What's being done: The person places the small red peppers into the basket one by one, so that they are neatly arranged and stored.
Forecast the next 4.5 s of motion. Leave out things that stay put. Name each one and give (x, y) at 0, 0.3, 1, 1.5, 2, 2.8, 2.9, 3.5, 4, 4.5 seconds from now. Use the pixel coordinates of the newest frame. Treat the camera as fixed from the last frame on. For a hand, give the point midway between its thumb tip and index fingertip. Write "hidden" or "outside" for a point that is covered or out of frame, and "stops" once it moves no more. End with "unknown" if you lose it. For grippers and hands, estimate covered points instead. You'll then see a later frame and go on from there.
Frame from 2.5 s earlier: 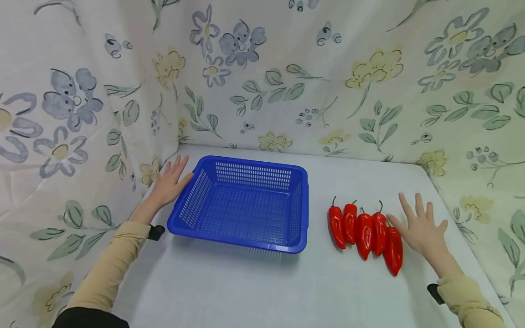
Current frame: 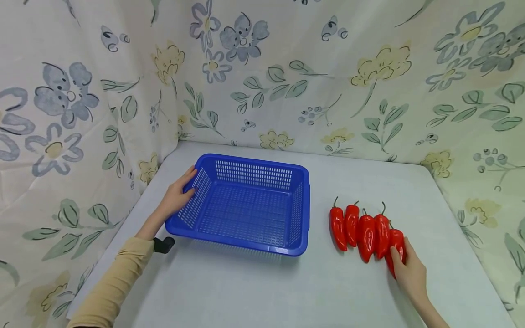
small red pepper: (395, 251) (396, 251) (401, 251) (405, 247) (403, 240) (390, 227) (387, 225) (371, 213) (357, 207) (335, 199)
right hand: (404, 244) (405, 244) (413, 244) (419, 241) (416, 234) (401, 220) (398, 218) (383, 207) (367, 200) (344, 192)

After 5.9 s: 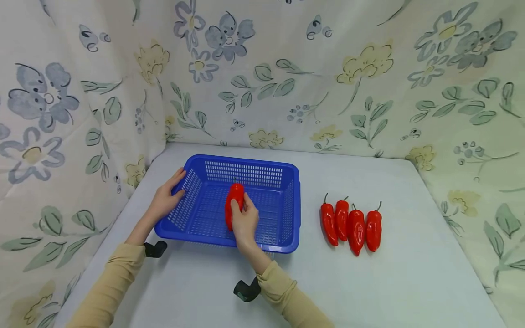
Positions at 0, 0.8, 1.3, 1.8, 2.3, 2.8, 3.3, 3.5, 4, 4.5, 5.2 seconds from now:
small red pepper: (234, 205) (207, 211) (204, 211) (194, 214) stops
right hand: (239, 196) (209, 202) (205, 202) (198, 209) (205, 202) (220, 196) (232, 197) (239, 195) (262, 193) (283, 192) (317, 191)

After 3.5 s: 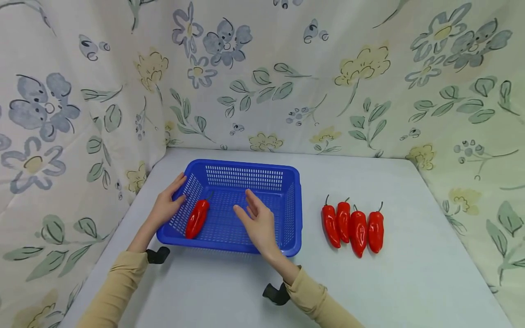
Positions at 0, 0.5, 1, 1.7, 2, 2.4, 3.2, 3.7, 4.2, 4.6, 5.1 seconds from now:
small red pepper: (376, 231) (376, 231) (376, 231) (376, 231) (376, 231) (376, 231) (376, 231) (371, 229) (372, 229) (373, 224) (376, 216)
right hand: (240, 199) (263, 195) (283, 195) (317, 192) (337, 196) (361, 206) (388, 220) (385, 226) (384, 225) (385, 221) (388, 213)

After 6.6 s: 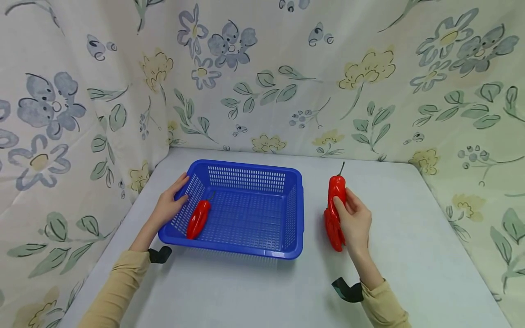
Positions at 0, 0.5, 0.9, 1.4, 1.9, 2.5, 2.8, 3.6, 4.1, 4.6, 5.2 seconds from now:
small red pepper: (336, 199) (311, 196) (280, 197) (246, 202) (226, 211) (217, 218) (214, 221) (218, 221) stops
right hand: (342, 193) (315, 190) (283, 190) (248, 194) (227, 206) (217, 215) (216, 217) (221, 212) (236, 205) (244, 205) (271, 201)

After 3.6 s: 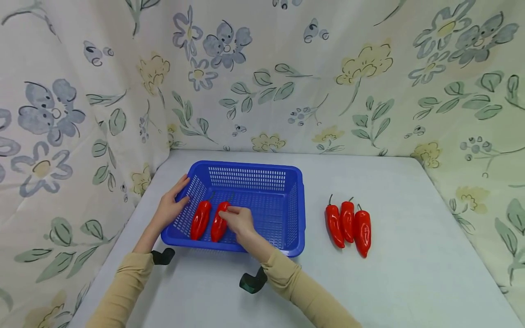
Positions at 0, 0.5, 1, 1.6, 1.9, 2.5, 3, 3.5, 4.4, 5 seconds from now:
right hand: (222, 212) (236, 205) (244, 204) (270, 200) (287, 200) (311, 200) (335, 201) (355, 201) (372, 218) (369, 223)

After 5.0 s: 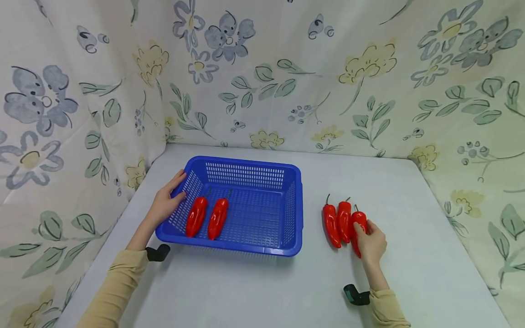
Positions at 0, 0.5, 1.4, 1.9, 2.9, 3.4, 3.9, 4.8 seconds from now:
small red pepper: (358, 233) (358, 233) (365, 229) (369, 223) (344, 213) (326, 208) (306, 204) (266, 207)
right hand: (366, 223) (367, 223) (376, 217) (380, 211) (353, 200) (332, 195) (312, 192) (268, 193)

